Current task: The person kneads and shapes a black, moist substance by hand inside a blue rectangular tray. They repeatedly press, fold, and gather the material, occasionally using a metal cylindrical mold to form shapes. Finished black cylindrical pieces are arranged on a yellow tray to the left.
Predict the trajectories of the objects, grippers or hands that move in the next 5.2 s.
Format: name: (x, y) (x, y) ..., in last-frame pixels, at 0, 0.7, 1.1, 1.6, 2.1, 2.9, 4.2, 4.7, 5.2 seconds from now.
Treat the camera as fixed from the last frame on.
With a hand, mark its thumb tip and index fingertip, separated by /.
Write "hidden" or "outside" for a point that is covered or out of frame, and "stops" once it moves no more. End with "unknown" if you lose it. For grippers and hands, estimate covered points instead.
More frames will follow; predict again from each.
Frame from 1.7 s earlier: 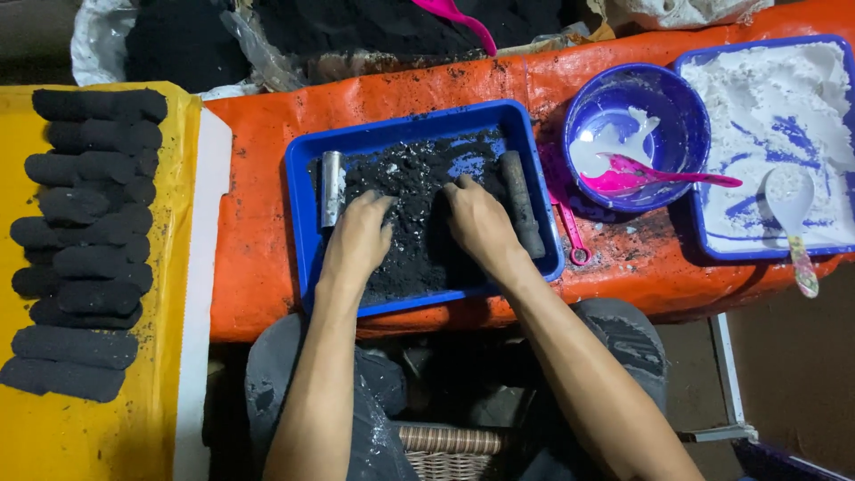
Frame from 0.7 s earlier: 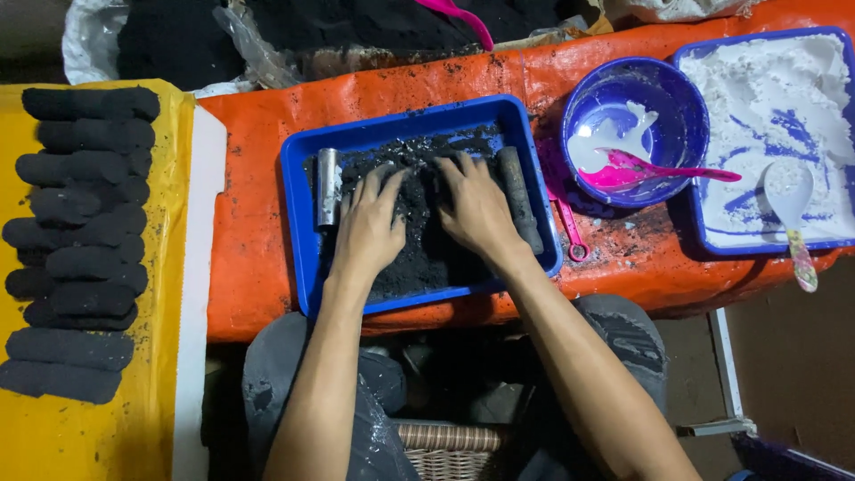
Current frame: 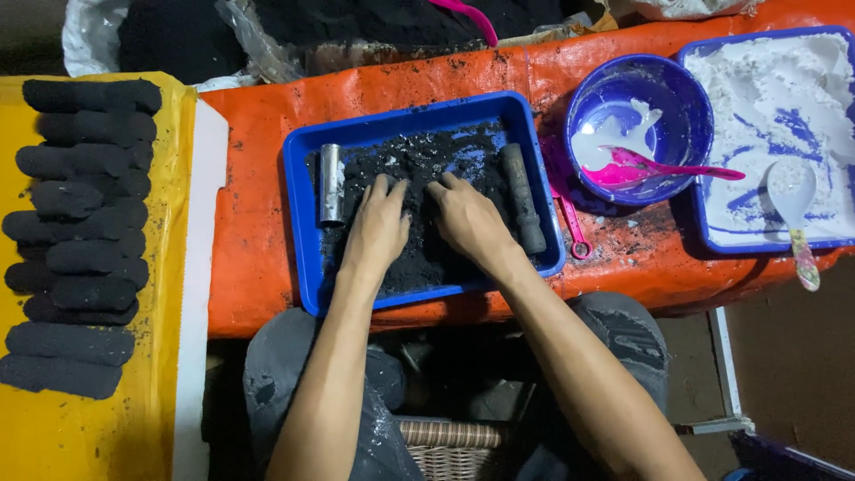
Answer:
black moist charcoal mixture: (419, 214) (419, 212) (418, 227) (419, 246) (415, 257) (416, 243) (416, 240) stops
left hand: (407, 217)/(403, 182) (407, 228)/(400, 193) (402, 238)/(395, 211) (394, 254)/(385, 230) (388, 326)/(374, 270) (371, 299)/(351, 278) (401, 266)/(398, 238) (412, 264)/(405, 246) (404, 257)/(405, 264)
right hand: (441, 224)/(431, 197) (431, 219)/(432, 218) (438, 218)/(439, 179) (466, 265)/(473, 220) (471, 275)/(477, 235) (467, 276)/(468, 234) (427, 256)/(430, 220) (423, 264)/(426, 230) (421, 268)/(418, 236)

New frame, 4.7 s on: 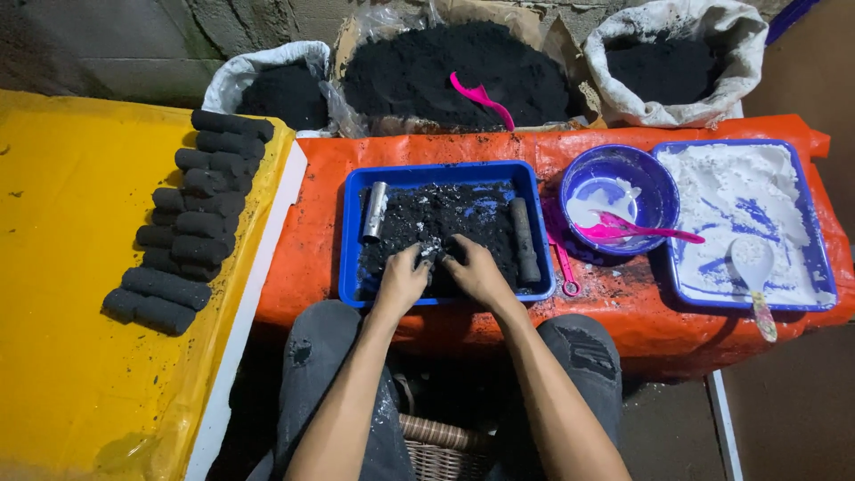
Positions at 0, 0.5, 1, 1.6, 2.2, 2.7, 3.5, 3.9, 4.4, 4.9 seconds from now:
left hand: (431, 261)/(427, 249) (425, 257)/(424, 265) (415, 255)/(418, 243) (426, 265)/(426, 240) (441, 253)/(436, 231) (430, 254)/(430, 226) (430, 252)/(423, 209) (439, 256)/(444, 228) (439, 252)/(439, 235) (419, 250)/(415, 221)
right hand: (439, 256)/(445, 236) (437, 260)/(438, 239) (476, 256)/(484, 228) (458, 254)/(462, 227) (475, 251)/(482, 224) (471, 264)/(481, 229) (465, 255)/(471, 231) (467, 258)/(472, 228) (471, 250)/(475, 224) (481, 256)/(489, 227)

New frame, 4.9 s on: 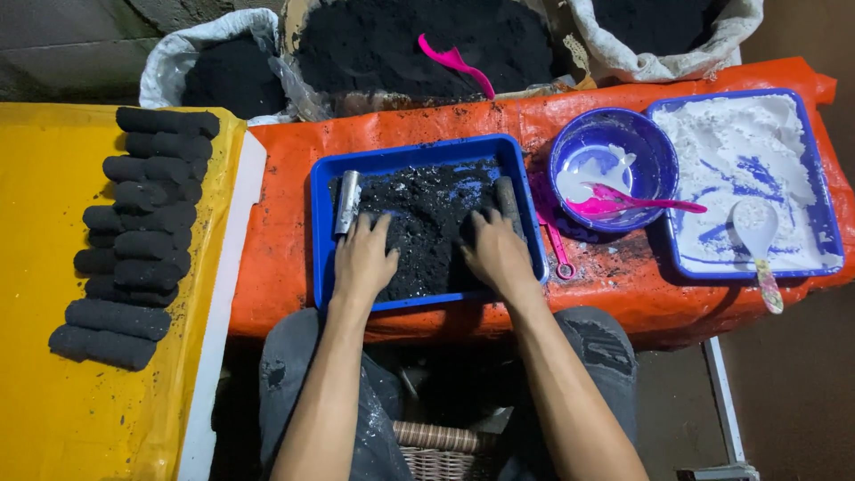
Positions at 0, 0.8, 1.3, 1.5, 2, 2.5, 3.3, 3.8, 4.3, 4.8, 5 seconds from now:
left hand: (397, 251)/(390, 218) (405, 234)/(402, 216) (410, 231)/(409, 219) (408, 233)/(407, 227) (425, 260)/(425, 220) (418, 244)/(414, 220) (416, 235)/(416, 241) (413, 239)/(403, 225) (410, 256)/(411, 228) (404, 263)/(396, 234) (409, 264)/(404, 236)
right hand: (466, 250)/(473, 216) (447, 252)/(443, 221) (444, 252)/(442, 219) (448, 250)/(444, 220) (447, 246)/(452, 217) stops

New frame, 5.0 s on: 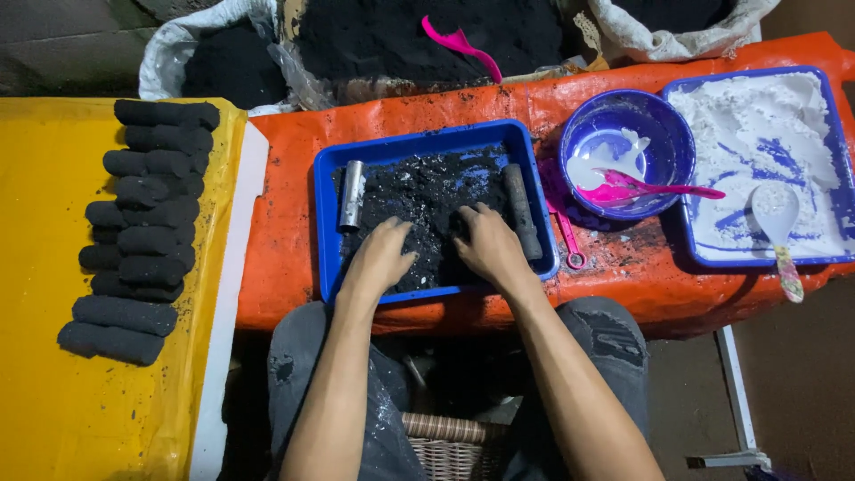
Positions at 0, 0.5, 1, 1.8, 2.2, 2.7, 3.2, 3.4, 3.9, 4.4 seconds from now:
left hand: (415, 256)/(409, 227) (414, 225)/(407, 211) (414, 248)/(403, 213) (420, 240)/(415, 224) (418, 241)/(411, 214) (398, 229)/(388, 203) (403, 220)/(391, 196) (403, 218)/(389, 196) (390, 211)/(380, 195) (388, 211)/(380, 194)
right hand: (454, 240)/(458, 210) (454, 242)/(458, 211) (453, 242)/(458, 211) (456, 246)/(457, 211) (455, 235)/(463, 197) (427, 245)/(419, 201) (426, 236)/(421, 213) (419, 217)/(412, 212) (394, 220)/(398, 171) (417, 220)/(408, 199)

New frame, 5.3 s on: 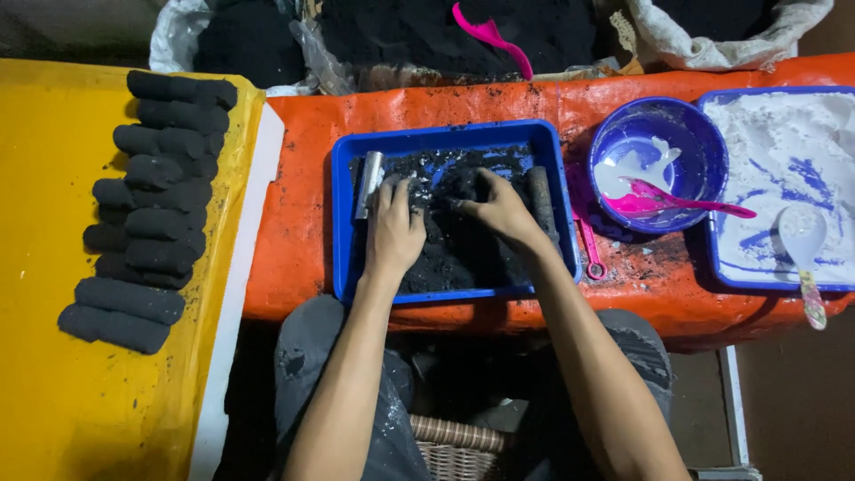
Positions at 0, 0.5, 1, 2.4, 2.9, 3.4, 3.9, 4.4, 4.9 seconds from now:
left hand: (415, 212)/(410, 179) (423, 222)/(423, 190) (430, 215)/(428, 204) (424, 206)/(419, 180) (438, 214)/(446, 194) (437, 216)/(442, 198) (457, 206)/(454, 199) (442, 194)/(444, 181) (447, 191)/(446, 180)
right hand: (450, 205)/(460, 176) (470, 186)/(481, 210) (476, 204)/(484, 186) (461, 186)/(465, 193) (480, 189)/(490, 201) (488, 190)/(491, 195) (481, 194)/(486, 197) (483, 196)/(488, 199) (489, 196)/(481, 181)

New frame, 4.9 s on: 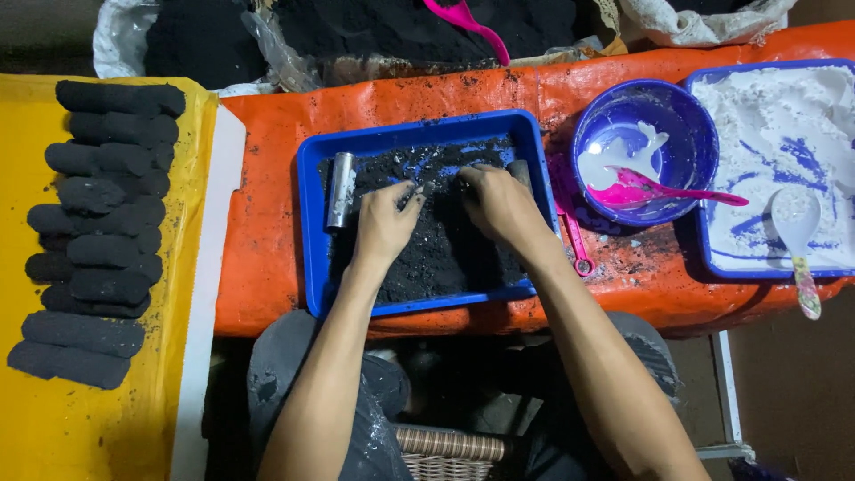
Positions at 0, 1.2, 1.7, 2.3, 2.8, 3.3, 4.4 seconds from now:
left hand: (421, 196)/(420, 184) (408, 199)/(401, 169) (414, 208)/(407, 175) (430, 230)/(436, 207) (418, 206)/(411, 201) (415, 204)/(419, 198) (415, 205)/(416, 188)
right hand: (466, 200)/(457, 184) (434, 207)/(430, 201) (442, 190)/(452, 204) (471, 213)/(468, 201) (444, 210)/(449, 213) (454, 204)/(461, 172) (461, 189)/(463, 189)

